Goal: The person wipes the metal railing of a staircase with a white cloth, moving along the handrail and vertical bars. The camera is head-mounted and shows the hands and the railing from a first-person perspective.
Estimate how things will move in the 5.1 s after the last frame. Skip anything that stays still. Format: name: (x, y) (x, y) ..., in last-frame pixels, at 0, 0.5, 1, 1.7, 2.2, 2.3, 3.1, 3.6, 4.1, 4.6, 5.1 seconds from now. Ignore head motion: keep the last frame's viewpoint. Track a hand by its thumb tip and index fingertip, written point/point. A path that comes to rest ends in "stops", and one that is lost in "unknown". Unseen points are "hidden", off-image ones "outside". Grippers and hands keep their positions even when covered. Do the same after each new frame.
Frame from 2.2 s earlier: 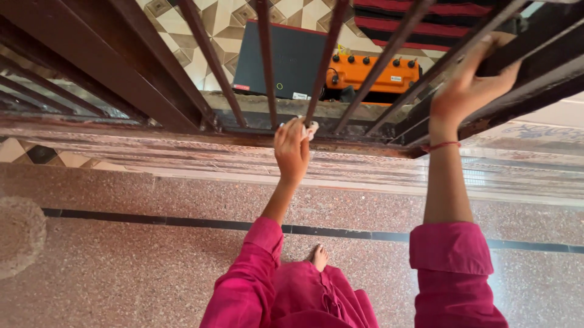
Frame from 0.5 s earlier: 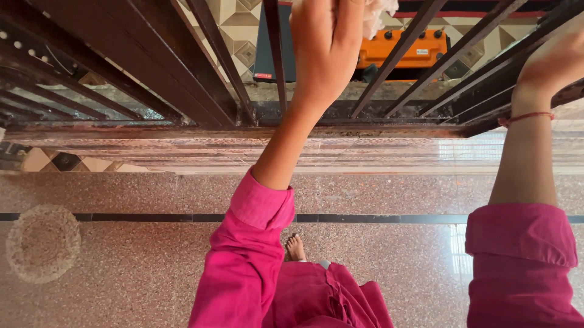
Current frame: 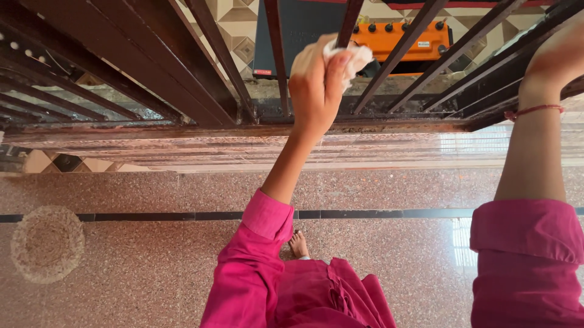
white cloth: (351, 60) (335, 93) (328, 105) (324, 85) (371, 7) (362, 26) (320, 122) (332, 65) outside outside (329, 89)
left hand: (342, 55)/(345, 42) (331, 89)/(328, 80) (327, 103)/(320, 94) (310, 82)/(329, 82) (358, 5)/outside (352, 23)/outside (322, 126)/(317, 105) (340, 85)/(328, 81) outside (364, 29)/(388, 14) (325, 110)/(340, 103)
right hand: (578, 19)/(557, 9) (579, 19)/(556, 12) outside/(566, 24) outside/(564, 18) outside/(563, 13) outside/(562, 19) outside/(563, 18) outside outside outside outside/(581, 7)

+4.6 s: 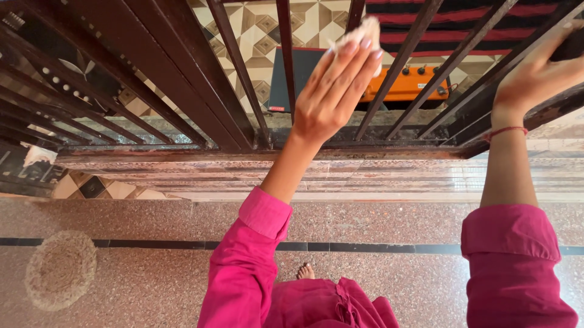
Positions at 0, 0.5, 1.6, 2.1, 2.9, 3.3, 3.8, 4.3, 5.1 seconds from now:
white cloth: (363, 36) (334, 117) hidden (338, 55) (323, 140) (338, 126) (371, 29) (338, 104) (326, 127)
left hand: (361, 67)/(379, 55) (331, 136)/(344, 129) unknown
right hand: (567, 29)/(563, 29) (566, 33)/(554, 50) (560, 34)/(550, 36) (560, 37)/(534, 63) (557, 46)/(538, 64) (559, 46)/(539, 67) (561, 44)/(537, 62) (559, 44)/(536, 61) (554, 45)/(532, 61)

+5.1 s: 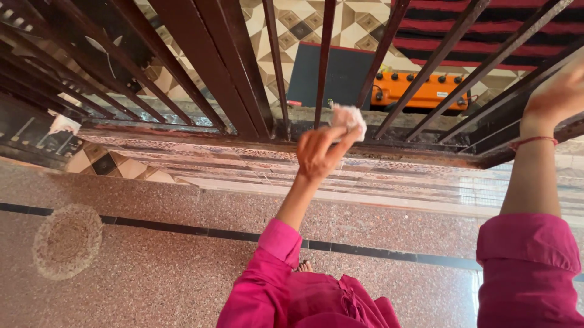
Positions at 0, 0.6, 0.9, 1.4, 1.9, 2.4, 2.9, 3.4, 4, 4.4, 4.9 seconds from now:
white cloth: (348, 119) (350, 53) outside outside outside outside (328, 96) (321, 133) outside outside (329, 89)
right hand: outside/(563, 75) outside/(566, 62) outside (530, 75)/(583, 67) (446, 109)/(442, 112) (453, 121)/(447, 118) (458, 120)/(452, 119) stops

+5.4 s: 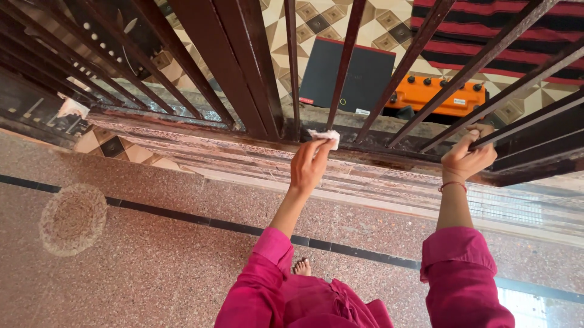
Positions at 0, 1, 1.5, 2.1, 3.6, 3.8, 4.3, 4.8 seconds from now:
white cloth: (327, 138) (336, 66) (324, 139) (353, 84) (335, 130) (333, 134) (331, 102) (332, 108)
left hand: (330, 146)/(331, 139) (328, 70)/(330, 52) (319, 138)/(319, 129) (360, 111)/(349, 103) (337, 138)/(337, 140) (334, 142)/(335, 143) (336, 121)/(328, 112) outside

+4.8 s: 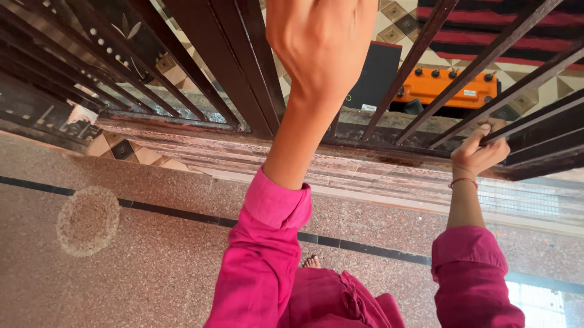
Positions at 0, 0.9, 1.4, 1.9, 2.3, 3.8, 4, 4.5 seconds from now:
white cloth: (334, 104) (336, 113) (326, 102) (337, 70) (347, 41) (349, 24) (350, 35) (338, 75)
left hand: outside (337, 124)/(337, 119) (326, 119)/(323, 109) unknown

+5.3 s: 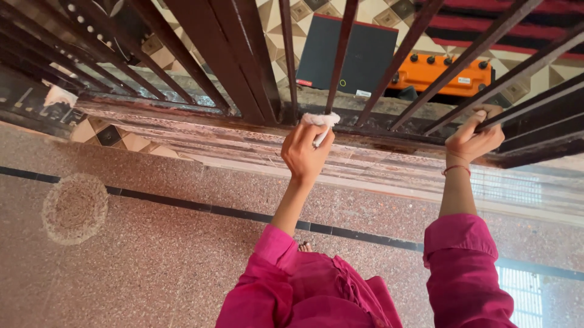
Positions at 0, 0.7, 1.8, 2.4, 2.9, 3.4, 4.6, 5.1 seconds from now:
white cloth: (321, 122) (283, 25) (300, 108) (279, 15) (295, 15) (291, 42) (282, 47) (293, 3)
left hand: (329, 128)/(323, 128) outside/(280, 6) (306, 113)/(300, 119) (303, 24)/(289, 35) outside (304, 52)/(294, 66) (273, 65)/(261, 59) outside

